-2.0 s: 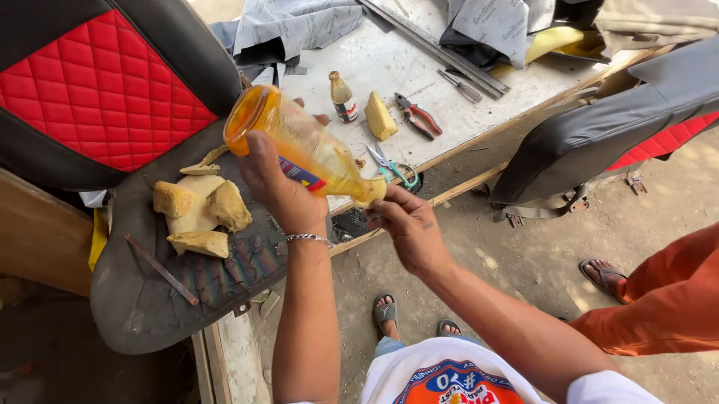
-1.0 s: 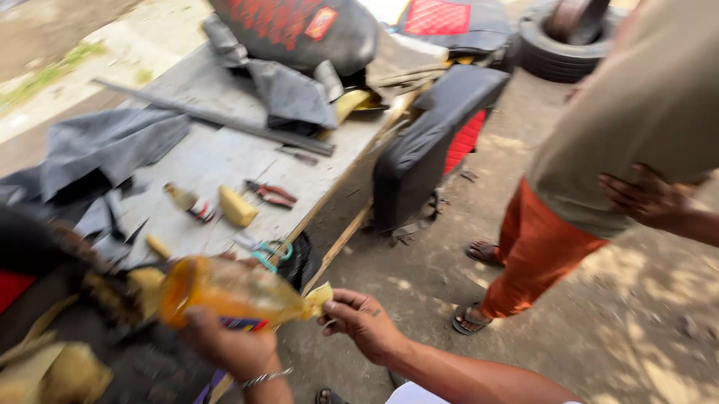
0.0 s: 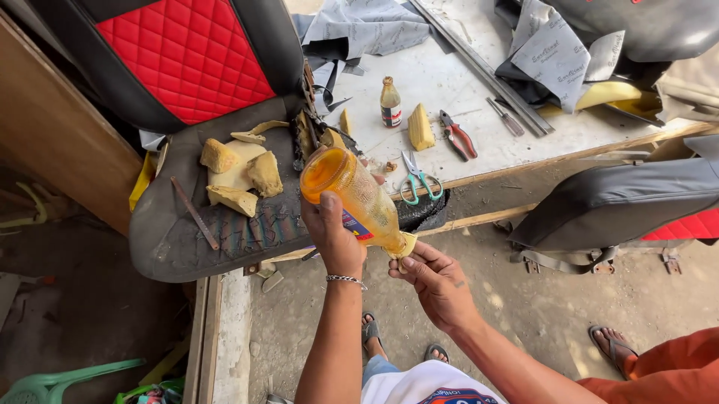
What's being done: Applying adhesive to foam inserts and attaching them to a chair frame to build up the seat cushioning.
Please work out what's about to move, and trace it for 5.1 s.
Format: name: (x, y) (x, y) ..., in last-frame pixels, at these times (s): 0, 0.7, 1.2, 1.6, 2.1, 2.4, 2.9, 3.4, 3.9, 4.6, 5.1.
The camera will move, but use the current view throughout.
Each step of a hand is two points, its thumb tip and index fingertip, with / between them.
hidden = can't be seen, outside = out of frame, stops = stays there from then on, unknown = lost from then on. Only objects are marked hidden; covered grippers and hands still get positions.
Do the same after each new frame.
large glass bottle of amber glue: (352, 200) (346, 193) (336, 194) (328, 194) (224, 206) (187, 178) (118, 150) (58, 158) (24, 178) (87, 148) (142, 125)
small foam applicator scrap: (406, 244) (402, 240) (401, 240) (394, 244) (371, 263) (309, 228) (223, 183) (144, 161) (114, 174) (158, 157) (208, 145)
long ridged rectangular foam block: (265, 173) (265, 173) (265, 173) (265, 173) (265, 173) (265, 173) (265, 173) (265, 173) (265, 173) (288, 170) (247, 156)
left hand: (336, 185)/(330, 159) (334, 179)/(313, 147) (311, 191)/(317, 154) (311, 179)/(304, 152) (197, 206)/(185, 184) (165, 180)/(148, 158) (96, 156)/(90, 137) (3, 160)/(49, 143) outside/(21, 164) (37, 148)/(84, 132) (101, 119)/(120, 114)
right hand: (404, 260)/(398, 240) (403, 254)/(394, 235) (399, 251)/(392, 236) (395, 254)/(389, 245) (376, 266)/(369, 264) (316, 233)/(311, 229) (225, 186)/(219, 183) (249, 143)/(245, 136) (256, 168)/(267, 153) (293, 198)/(279, 192) (242, 171)/(246, 148)

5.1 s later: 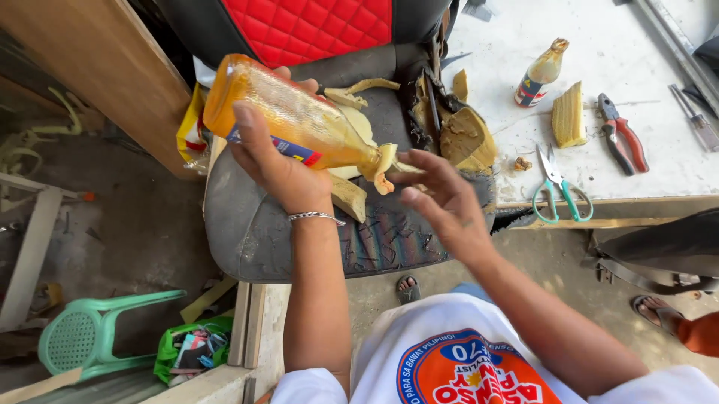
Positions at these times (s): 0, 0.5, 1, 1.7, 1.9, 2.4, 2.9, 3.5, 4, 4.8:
large glass bottle of amber glue: (290, 118) (368, 127) (331, 227) (414, 130) (435, 116) (405, 79) (379, 73) (378, 59) (363, 55) (361, 65)
small foam applicator scrap: (385, 164) (494, 175) (460, 248) (469, 187) (476, 185) (472, 170) (455, 166) (455, 158) (464, 154) (472, 141)
long ridged rectangular foam block: (407, 165) (459, 182) (458, 208) (463, 240) stops
left hand: (245, 116)/(247, 89) (335, 132)/(318, 73) (270, 264)/(293, 178) (399, 106)/(363, 79) (420, 76)/(399, 47) (407, 40)/(354, 15) (366, 39)/(310, 29) (367, 21)/(304, 13) outside outside
right hand: (405, 193)/(406, 152) (454, 209)/(450, 154) (454, 264)/(451, 236) (464, 206)/(466, 184) (474, 201)/(474, 182) (477, 186)/(485, 162) (460, 184)/(466, 159) (454, 176)/(460, 152) (465, 172)/(473, 149) (479, 157)/(483, 134)

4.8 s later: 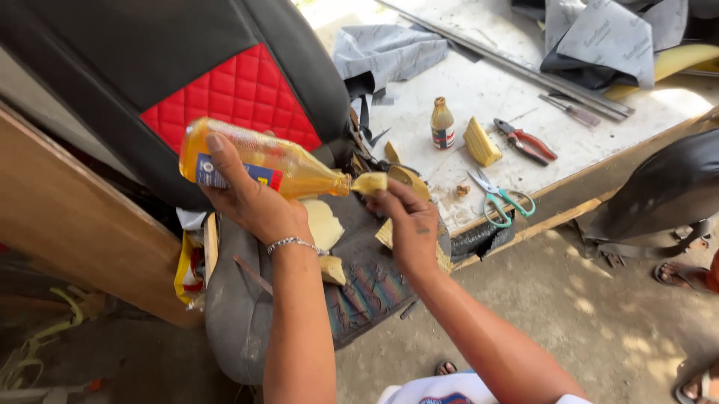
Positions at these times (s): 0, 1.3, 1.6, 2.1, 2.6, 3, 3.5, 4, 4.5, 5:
large glass bottle of amber glue: (261, 163) (370, 260) (377, 264) (389, 265) (339, 205) (330, 197) (329, 243) (360, 257) (368, 255) (323, 185)
small foam applicator scrap: (370, 182) (381, 224) (396, 223) (402, 224) (426, 231) (409, 226) (377, 238) (393, 244) (409, 251) (398, 220)
left hand: (209, 127)/(206, 144) (357, 224)/(359, 237) (365, 226)/(367, 242) (380, 225)/(379, 243) (307, 181)/(313, 179) (296, 179)/(297, 181) (315, 203)/(331, 217) (356, 216)/(361, 228) (368, 214)/(374, 229) (290, 162)/(292, 166)
right hand: (378, 190)/(376, 175) (390, 216)/(376, 218) (404, 225)/(396, 231) (412, 228)/(411, 229) (432, 243)/(429, 228) (413, 238)/(409, 224) (385, 236)/(374, 238) (402, 252)/(395, 258) (416, 250)/(407, 256) (402, 233)/(397, 219)

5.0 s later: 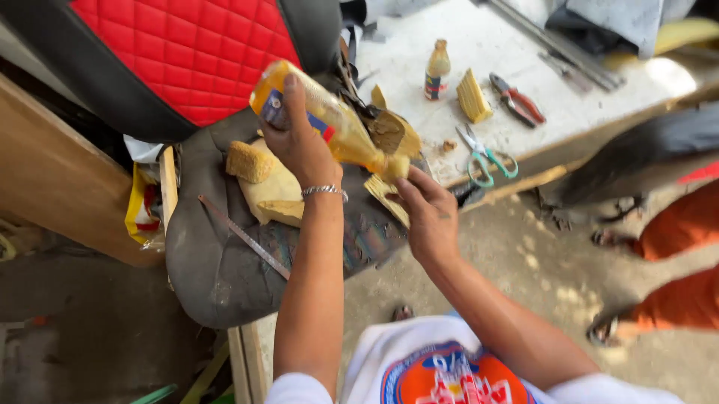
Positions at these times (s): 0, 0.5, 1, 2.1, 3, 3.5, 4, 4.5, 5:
large glass bottle of amber glue: (320, 118) (328, 111) (338, 163) (335, 128) (369, 198) (365, 192) (323, 122) (303, 125) (358, 195)
small foam applicator scrap: (397, 167) (398, 156) (406, 182) (414, 171) (405, 185) (457, 225) (398, 173) (414, 186) (395, 211)
left hand: (287, 84)/(284, 91) (304, 88)/(273, 82) (326, 123)/(333, 124) (302, 94)/(300, 97) (386, 159)/(367, 170) (385, 150)/(365, 162) (295, 94)/(285, 95) (273, 103)/(269, 103) (379, 161)/(365, 168)
right hand: (400, 181)/(394, 166) (399, 168)/(394, 151) (414, 183)/(401, 181) (415, 187)/(417, 165) (412, 180)/(399, 184) (465, 228)/(451, 224) (398, 187)/(397, 168) (420, 188)/(409, 176) (401, 205)/(390, 213)

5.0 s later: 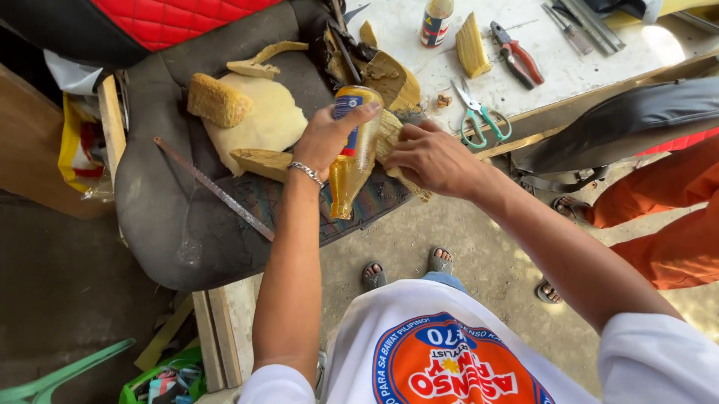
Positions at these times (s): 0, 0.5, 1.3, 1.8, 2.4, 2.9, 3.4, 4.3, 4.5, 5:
large glass bottle of amber glue: (353, 148) (335, 116) (303, 63) (362, 139) (357, 124) (385, 57) (480, 29) (435, 56) stops
small foam applicator scrap: (392, 169) (453, 199) (425, 148) (420, 174) (473, 206) (449, 126) (626, 78) (568, 105) (476, 156) (410, 162)
long ridged rectangular foam block: (395, 146) (395, 146) (395, 146) (395, 146) (395, 146) (395, 146) (395, 146) (395, 146) (395, 146) (395, 167)
left hand: (382, 109)/(360, 118) (332, 58)/(334, 84) (250, 22)/(273, 37) (394, 87)/(377, 111) (377, 62)/(368, 89) outside/(351, 8) outside/(458, 8) (481, 52)/(480, 60) (390, 167)/(422, 105) (382, 180)/(404, 140)
right hand: (400, 163)/(386, 171) (465, 193)/(446, 199) (443, 144)/(419, 147) (424, 168)/(413, 173) (486, 205)/(465, 203) (462, 140)/(451, 125) (627, 87)/(630, 70) (579, 114)/(578, 99) (485, 161)/(477, 147) (421, 159)/(408, 158)

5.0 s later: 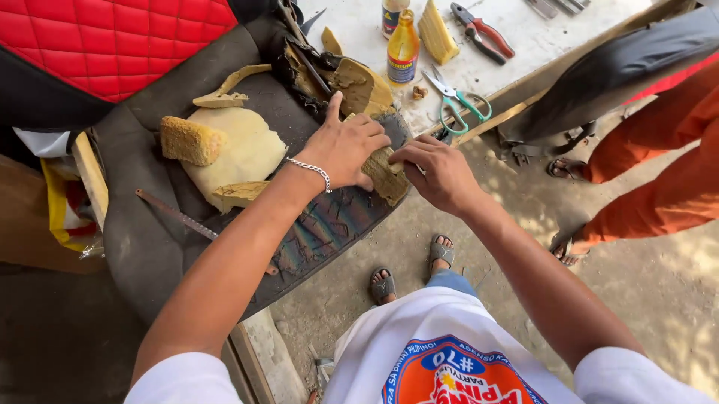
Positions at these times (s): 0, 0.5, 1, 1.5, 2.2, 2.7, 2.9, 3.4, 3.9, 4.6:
small foam applicator scrap: (395, 165) (396, 205) (412, 156) (383, 150) (344, 143) (346, 146) (347, 147) hidden hidden hidden
long ridged rectangular foam block: (382, 171) (385, 170) (371, 158) (372, 164) (378, 173) (374, 159) (381, 175) (374, 163) (380, 169) (318, 115)
left hand: (372, 186)/(386, 141) (372, 185)/(386, 146) (362, 152)/(361, 82) (337, 133)/(339, 139) (355, 166)/(370, 115) (354, 164)/(370, 115) (358, 173)/(371, 131) (353, 170)/(363, 125) (354, 163)/(364, 132) (295, 116)/(291, 92)
right hand: (406, 160)/(393, 161) (406, 207)/(396, 204) (422, 153)/(408, 152) (381, 134)/(373, 126) (359, 146)/(350, 153) (382, 154)/(380, 159) (356, 152)/(348, 155) (383, 176)/(381, 181) (412, 202)/(404, 202) (415, 18)/(401, 21)

